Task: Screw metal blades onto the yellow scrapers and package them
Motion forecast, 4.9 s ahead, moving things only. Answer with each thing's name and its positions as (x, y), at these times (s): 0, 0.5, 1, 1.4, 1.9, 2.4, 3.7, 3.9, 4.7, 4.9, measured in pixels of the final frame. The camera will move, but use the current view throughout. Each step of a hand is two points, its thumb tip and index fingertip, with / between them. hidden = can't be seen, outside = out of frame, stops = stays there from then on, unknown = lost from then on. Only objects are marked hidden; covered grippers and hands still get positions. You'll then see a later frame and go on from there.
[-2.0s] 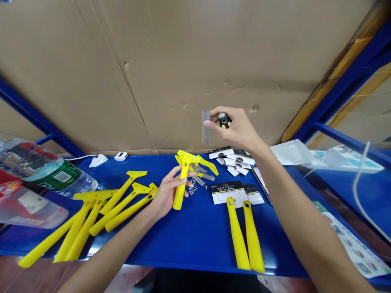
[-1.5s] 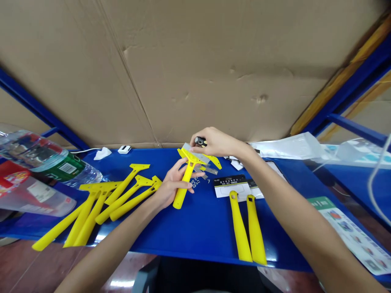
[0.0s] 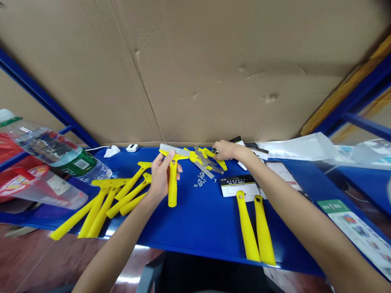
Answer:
yellow scraper handle: (173, 177) (174, 179) (177, 181) (178, 183) (182, 189) (181, 190) (185, 190) stops
black and yellow screwdriver: (215, 151) (221, 130) (239, 109) (231, 116) (206, 142) (201, 150) stops
metal scraper blade: (175, 150) (177, 151) (182, 154) (185, 156) (196, 165) (194, 165) hidden hidden hidden hidden
yellow clamp plate: (209, 153) (207, 130) (216, 119) (214, 128) (201, 159) (199, 164) stops
left hand: (176, 150)/(175, 153) (179, 152)/(178, 154) (184, 154)/(183, 156) (186, 155)/(186, 157) (199, 165)/(198, 165) (197, 165)/(198, 163) (199, 167)/(200, 166) stops
right hand: (214, 159)/(214, 153) (215, 137)/(215, 138) (216, 113)/(222, 116) (211, 122)/(216, 123) (195, 149)/(198, 151) (197, 158)/(195, 159) (191, 164)/(196, 159) (191, 161)/(195, 160) stops

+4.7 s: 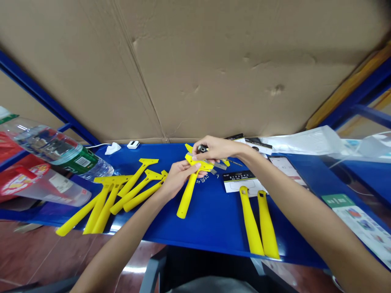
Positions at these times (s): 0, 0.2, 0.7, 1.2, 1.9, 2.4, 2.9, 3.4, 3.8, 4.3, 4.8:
yellow scraper handle: (189, 189) (189, 188) (189, 187) (188, 187) (188, 188) (188, 183) (185, 182) (183, 183) (184, 187) stops
black and yellow screwdriver: (202, 149) (202, 148) (216, 136) (219, 149) (215, 130) (211, 135) (218, 130) (223, 131) (219, 129) (209, 138) (207, 146)
metal scraper blade: hidden hidden (213, 147) (211, 146) (206, 145) (193, 151) (200, 147) (204, 147) (210, 145) (207, 153) (198, 157)
yellow clamp plate: (199, 163) (200, 162) (221, 157) (215, 153) (203, 147) (191, 151) (195, 148) (195, 154) (207, 162) (209, 166) (207, 163)
left hand: (202, 164)/(203, 163) (202, 163)/(204, 163) (199, 161)/(201, 163) (199, 163)/(203, 163) (203, 166)/(206, 164) (192, 154)/(198, 155) (192, 154)/(195, 153) (190, 152)/(194, 155) (198, 158)/(204, 163) (200, 161)/(206, 166) (196, 156)/(200, 165)
right hand: (194, 159)/(196, 159) (194, 158)/(196, 158) (208, 143)/(210, 143) (219, 158)/(220, 155) (202, 138)/(206, 139) (195, 146)/(200, 145) (204, 140)/(207, 142) (210, 143)/(215, 145) (206, 138)/(204, 136) (201, 149)/(196, 146) (200, 161)/(197, 156)

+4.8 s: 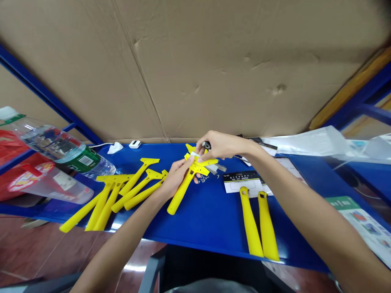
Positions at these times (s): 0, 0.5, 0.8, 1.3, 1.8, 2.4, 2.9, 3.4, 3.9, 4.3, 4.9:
yellow scraper handle: (183, 187) (190, 186) (189, 185) (189, 188) (194, 190) (188, 180) (185, 180) (173, 170) (180, 174) (183, 175) (189, 181)
black and yellow screwdriver: (206, 146) (203, 144) (206, 141) (202, 145) (204, 145) (208, 140) (208, 141) (215, 173) (211, 180) (226, 166) (230, 187)
metal scraper blade: (198, 157) (196, 154) (199, 154) hidden hidden (196, 152) (193, 150) (171, 140) (184, 145) (184, 147) (194, 153)
yellow clamp plate: (206, 163) (200, 161) (197, 159) (198, 162) (198, 162) (197, 157) (193, 155) (171, 146) (184, 151) (184, 152) (194, 158)
small silver screw: hidden hidden hidden hidden hidden hidden hidden hidden hidden (214, 152) (229, 211)
left hand: (196, 156)/(200, 165) (200, 161)/(203, 160) (200, 164)/(202, 160) (202, 167)/(204, 165) (202, 167)/(203, 165) (197, 160)/(202, 168) (194, 159)/(198, 166) (173, 150)/(176, 158) (185, 155)/(188, 160) (187, 153)/(189, 158) (197, 160)/(198, 164)
right hand: (199, 161)/(197, 156) (193, 158)/(199, 154) (195, 156)/(196, 152) (190, 158)/(195, 156) (193, 160)/(192, 158) (194, 152)/(194, 152) (192, 149)/(194, 152) (212, 179)/(209, 179) (208, 181)/(206, 182) (220, 158)/(214, 155) (226, 206)/(224, 198)

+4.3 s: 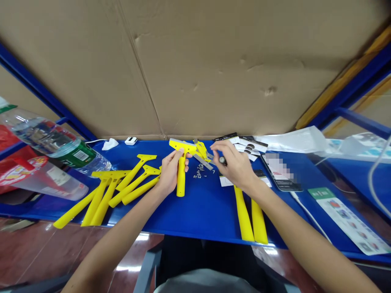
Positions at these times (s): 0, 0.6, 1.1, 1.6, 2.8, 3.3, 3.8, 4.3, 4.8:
yellow scraper handle: (181, 169) (187, 176) (187, 177) (190, 184) (177, 170) (172, 167) (174, 169) (179, 175) (186, 190)
black and yellow screwdriver: (222, 160) (225, 181) (225, 194) (220, 170) (220, 154) (207, 172) (208, 170) (234, 153) (213, 169)
metal scraper blade: (183, 142) (192, 149) (194, 150) (202, 157) (183, 142) (178, 138) (182, 140) (193, 149) hidden
yellow clamp plate: (183, 147) (192, 153) (194, 155) (200, 161) (182, 147) (177, 143) (181, 145) (191, 153) (201, 168)
small silver screw: (211, 147) (225, 203) (221, 203) (203, 172) hidden hidden hidden hidden hidden
left hand: (186, 149)/(187, 154) (195, 156)/(196, 160) (196, 156)/(197, 160) (205, 164)/(206, 170) (184, 149)/(188, 158) (178, 146)/(182, 156) (181, 148)/(184, 158) (192, 155)/(194, 165) (204, 170)/(204, 183)
right hand: (217, 153)/(211, 150) (221, 198)/(219, 191) (227, 211)/(226, 208) (211, 172)/(210, 175) (208, 156)/(207, 157) (203, 173)/(201, 176) (203, 170)/(203, 171) (220, 145)/(220, 144) (206, 167)/(204, 168)

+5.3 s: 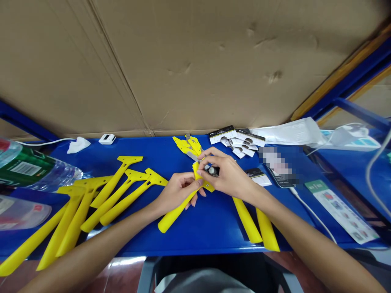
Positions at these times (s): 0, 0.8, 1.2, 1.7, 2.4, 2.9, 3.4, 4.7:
yellow scraper handle: (182, 203) (180, 191) (186, 175) (175, 182) (151, 162) (157, 167) (164, 172) (172, 183)
black and yellow screwdriver: (213, 170) (218, 166) (221, 161) (226, 157) (222, 175) (216, 176) (249, 153) (223, 166)
metal scraper blade: hidden (200, 162) (202, 155) (189, 143) (165, 123) (173, 128) (184, 138) (193, 148)
yellow clamp plate: (200, 175) (197, 168) (200, 161) (194, 153) hidden hidden hidden hidden
small silver screw: hidden hidden hidden hidden hidden hidden (227, 140) (203, 160)
left hand: (207, 179)/(204, 191) (201, 170)/(200, 171) (194, 178)/(206, 168) (192, 165)/(193, 156) (159, 144)/(157, 128) (166, 148)/(163, 130) (174, 154)/(174, 136) (187, 165)/(187, 149)
right hand: (202, 171)/(200, 172) (203, 168)/(201, 171) (207, 161)/(204, 164) (212, 152)/(209, 147) (220, 181)/(210, 175) (211, 178)/(210, 181) (233, 143)/(232, 141) (209, 164)/(204, 164)

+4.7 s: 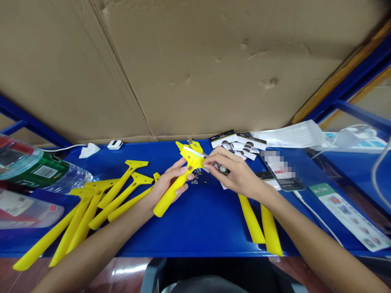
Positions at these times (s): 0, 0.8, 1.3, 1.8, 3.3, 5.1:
yellow scraper handle: (175, 186) (171, 179) (170, 175) (171, 175) (169, 175) hidden
black and yellow screwdriver: (222, 168) (229, 161) (292, 138) hidden (225, 154) (221, 155)
metal scraper blade: (194, 152) (190, 148) (186, 144) (187, 145) (184, 144) hidden
small silver screw: (203, 164) (197, 158) (192, 153) (193, 154) (190, 153) hidden
left hand: (188, 168)/(189, 153) (182, 162)/(182, 147) (179, 158)/(178, 143) stops
right hand: (209, 167)/(204, 167) (214, 162)/(213, 153) (272, 137)/(312, 129) unknown

